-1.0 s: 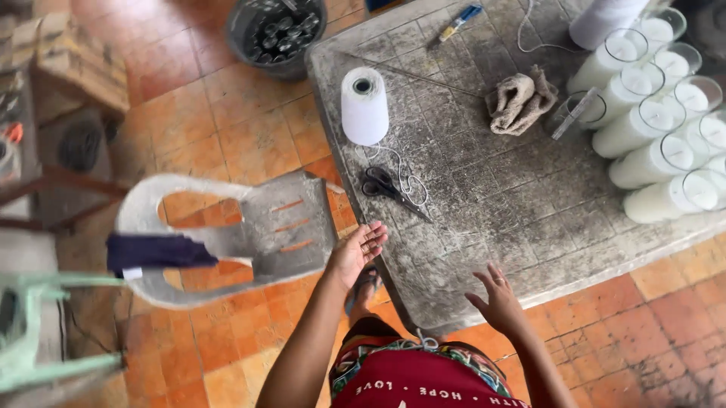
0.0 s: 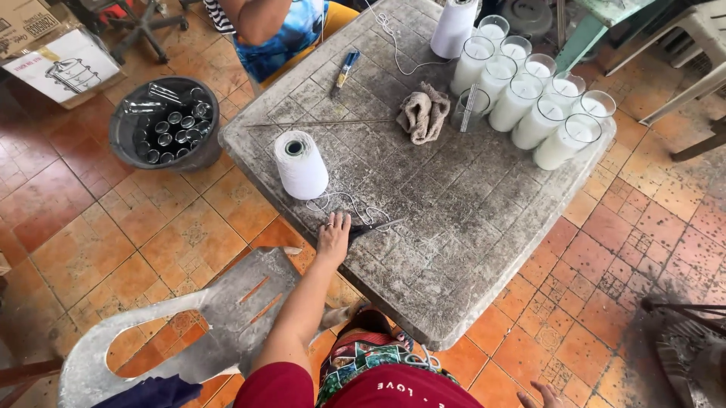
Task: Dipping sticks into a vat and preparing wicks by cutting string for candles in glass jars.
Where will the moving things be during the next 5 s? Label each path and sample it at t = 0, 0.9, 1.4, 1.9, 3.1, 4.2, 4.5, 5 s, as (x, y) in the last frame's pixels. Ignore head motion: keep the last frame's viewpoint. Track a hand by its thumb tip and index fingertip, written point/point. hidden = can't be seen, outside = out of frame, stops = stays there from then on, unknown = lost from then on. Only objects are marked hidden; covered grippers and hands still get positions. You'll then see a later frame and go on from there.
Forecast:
black-handled scissors: (365, 230) (376, 168) stops
white wick string: (361, 209) (361, 209) (362, 200) (367, 202) (380, 187) (366, 187) (345, 165) (311, 144)
left hand: (335, 238)/(348, 214) (359, 176)/(361, 161) (373, 194)/(382, 205) (327, 169)/(339, 164) (277, 152)/(285, 143) (350, 200)/(357, 189) (315, 161)/(319, 193) (268, 124)/(261, 133)
right hand: (518, 390)/(530, 381) (367, 237)/(380, 226) (375, 213)/(375, 218) (408, 234)/(404, 229) (507, 213)/(503, 240) (379, 191)/(384, 193) (350, 180)/(353, 182) (327, 161)/(333, 164)

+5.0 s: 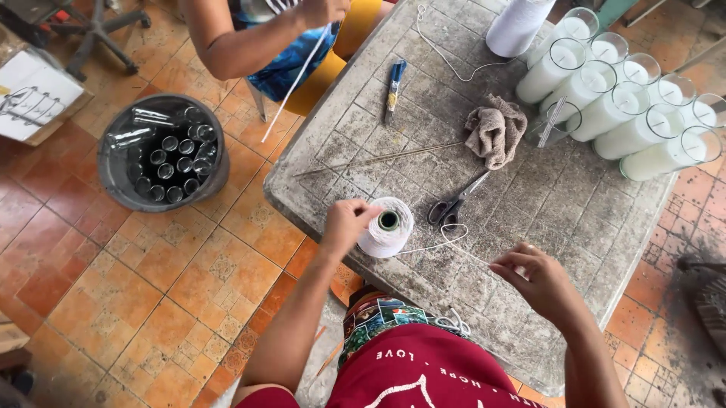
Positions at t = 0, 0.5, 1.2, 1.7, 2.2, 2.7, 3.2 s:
white wick string: (454, 241) (448, 232) (459, 232) (476, 251) (477, 266) (498, 272) (468, 260)
thin wooden stick: (378, 160) (378, 160) (389, 156) (489, 221) (588, 286) stops
left hand: (381, 212)/(374, 224) (338, 164)/(336, 167) (338, 165)/(337, 166) (466, 218)/(480, 219) (506, 293)/(509, 291) (528, 279)/(527, 265) (469, 259)/(470, 259)
right hand: (491, 271)/(492, 268) (499, 283)/(495, 288) (497, 288)/(494, 295) (491, 308)/(489, 316) (559, 307)/(558, 311) (521, 278)/(519, 283) (469, 264)/(476, 258)

